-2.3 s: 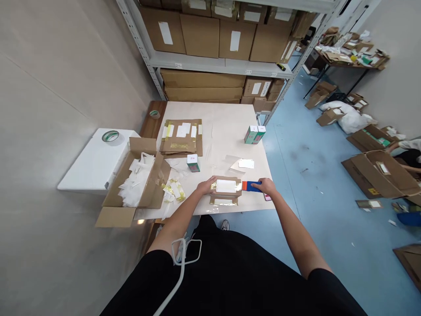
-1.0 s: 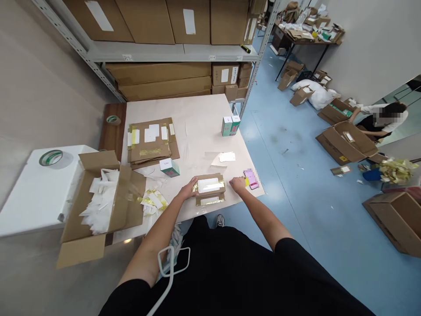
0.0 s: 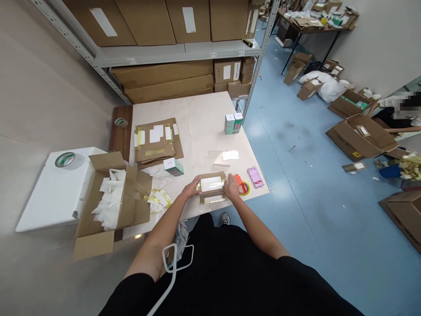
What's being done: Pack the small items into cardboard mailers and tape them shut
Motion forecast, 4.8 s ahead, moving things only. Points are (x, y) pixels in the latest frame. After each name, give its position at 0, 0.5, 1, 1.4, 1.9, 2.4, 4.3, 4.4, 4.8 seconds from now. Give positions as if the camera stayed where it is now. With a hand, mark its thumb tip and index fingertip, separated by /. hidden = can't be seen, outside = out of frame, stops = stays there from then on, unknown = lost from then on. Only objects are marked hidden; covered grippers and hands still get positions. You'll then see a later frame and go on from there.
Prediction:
small cardboard mailer box: (212, 187) (212, 187) (213, 188) (206, 184) (206, 190) (207, 183) (154, 223) (148, 227) (150, 229)
left hand: (200, 193)/(201, 176) (208, 186)/(200, 175) (205, 184)/(196, 180) (184, 182)/(182, 180) (196, 191)/(192, 188) (190, 189)/(187, 185) (168, 230)/(166, 236) (164, 234)/(163, 239) (156, 241)/(156, 243)

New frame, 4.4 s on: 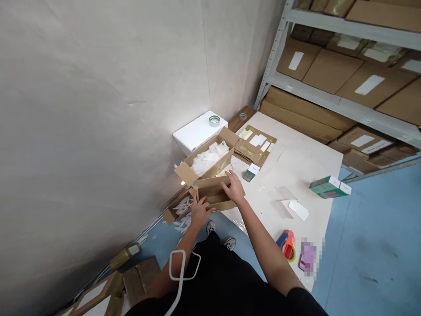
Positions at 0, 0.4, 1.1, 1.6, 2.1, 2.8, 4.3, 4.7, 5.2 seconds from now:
small cardboard mailer box: (214, 193) (206, 192) (205, 194) (226, 192) (268, 201) (267, 200) stops
green and white product box: (251, 173) (251, 173) (251, 173) (251, 173) (251, 173) (251, 173) (242, 166) (251, 167) (267, 198)
small white packet: hidden hidden hidden (229, 164) (264, 200) (267, 200) (265, 202) (265, 202) hidden
left hand: (214, 207)/(211, 209) (207, 205)/(205, 206) (207, 206)/(206, 205) (222, 203)/(221, 204) (253, 209)/(251, 207) (251, 190)/(256, 187) (242, 165)/(241, 158) (242, 159)/(241, 153) (256, 187)/(259, 184)
right hand: (223, 183)/(225, 171) (204, 170)/(202, 168) (205, 173)/(205, 170) (232, 171)/(230, 168) (269, 204)/(269, 196) (271, 201)/(273, 193) (244, 171)/(246, 165) (259, 174)/(264, 173) (277, 208)/(283, 208)

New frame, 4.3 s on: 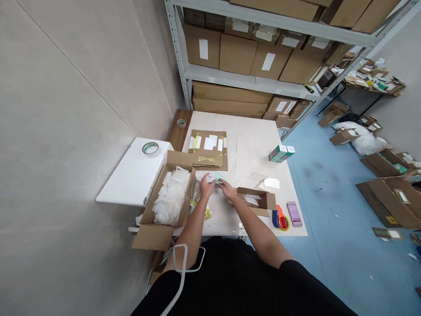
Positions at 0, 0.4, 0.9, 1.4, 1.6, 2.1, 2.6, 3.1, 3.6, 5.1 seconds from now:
small cardboard mailer box: (254, 202) (254, 202) (254, 202) (253, 198) (253, 199) (265, 202) (257, 215) (220, 230) (194, 241) (239, 218)
green and white product box: (214, 179) (224, 177) (253, 195) (250, 197) (249, 197) (257, 203) (250, 212) (219, 230) (195, 238) (239, 220)
left hand: (215, 180)/(209, 173) (212, 177)/(208, 171) (239, 194)/(239, 188) (241, 206)/(241, 196) (242, 208)/(241, 201) (252, 212)/(252, 212) (247, 225)/(247, 224) (217, 244)/(218, 243) (199, 254)/(200, 251) (234, 233)/(235, 231)
right hand: (220, 184)/(218, 177) (235, 180)/(238, 175) (265, 201)/(268, 196) (263, 201)/(264, 194) (261, 201)/(260, 193) (261, 196)/(258, 187) (249, 197)/(247, 199) (211, 207)/(203, 198) (174, 208)/(161, 202) (236, 193)/(233, 192)

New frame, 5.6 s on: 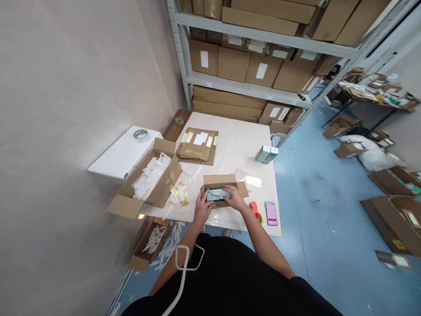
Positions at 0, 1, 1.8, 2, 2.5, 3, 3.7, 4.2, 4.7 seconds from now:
left hand: (213, 204)/(215, 204) (205, 195)/(204, 186) (211, 208)/(212, 192) (212, 207)/(212, 192) (212, 196)/(208, 186) (214, 195)/(209, 179) (210, 188)/(204, 180) unknown
right hand: (224, 194)/(221, 190) (230, 205)/(234, 194) (235, 199)/(238, 192) (228, 206)/(232, 195) (232, 200)/(233, 195) (233, 198)/(240, 196) (236, 196)/(242, 191) (255, 207)/(255, 208) (248, 212)/(252, 212)

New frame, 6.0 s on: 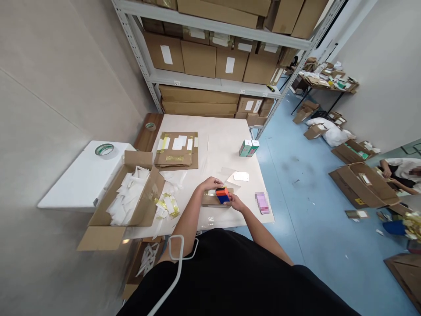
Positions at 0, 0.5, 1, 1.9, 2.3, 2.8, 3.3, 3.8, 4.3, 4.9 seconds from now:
blue and orange tape dispenser: (223, 196) (223, 193) (225, 195) (217, 193) (217, 195) (215, 194) (230, 194) (240, 194) (250, 197) (241, 195)
left hand: (224, 187)/(223, 185) (217, 184)/(217, 185) (201, 186)/(202, 187) (202, 196)/(202, 196) unknown
right hand: (224, 204)/(224, 198) (224, 193)/(226, 195) (225, 195)/(230, 197) (216, 193)/(223, 194) (216, 193)/(223, 194) (213, 195)/(221, 191) (228, 194)/(236, 192) (238, 195)/(245, 194) (249, 197)/(256, 197) (239, 195)/(246, 196)

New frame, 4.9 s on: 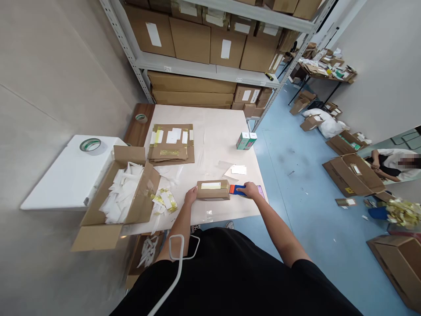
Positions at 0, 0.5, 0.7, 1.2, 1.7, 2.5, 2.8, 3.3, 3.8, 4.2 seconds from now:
small cardboard mailer box: (213, 190) (202, 190) (199, 190) (207, 191) (224, 191) (223, 189) (224, 189) (221, 189) (207, 187) (203, 189)
blue and orange tape dispenser: (238, 190) (212, 186) (204, 185) (208, 186) (227, 185) (243, 187) (248, 190) (245, 191) (220, 186) (202, 185)
left hand: (197, 186)/(198, 188) (191, 181)/(190, 180) (193, 180)/(190, 178) (199, 182)/(200, 181) (216, 181)/(216, 180) (217, 182)/(214, 181) (217, 182)/(215, 181) (213, 181)/(214, 181) (193, 180)/(193, 181) (193, 183)/(192, 181)
right hand: (237, 189)/(243, 190) (211, 185)/(219, 186) (203, 184)/(211, 184) (206, 185)/(214, 180) (226, 185)/(233, 184) (243, 187)/(250, 189) (249, 189)/(257, 192) (246, 190)/(253, 194) (221, 186)/(228, 190) (203, 185)/(210, 186)

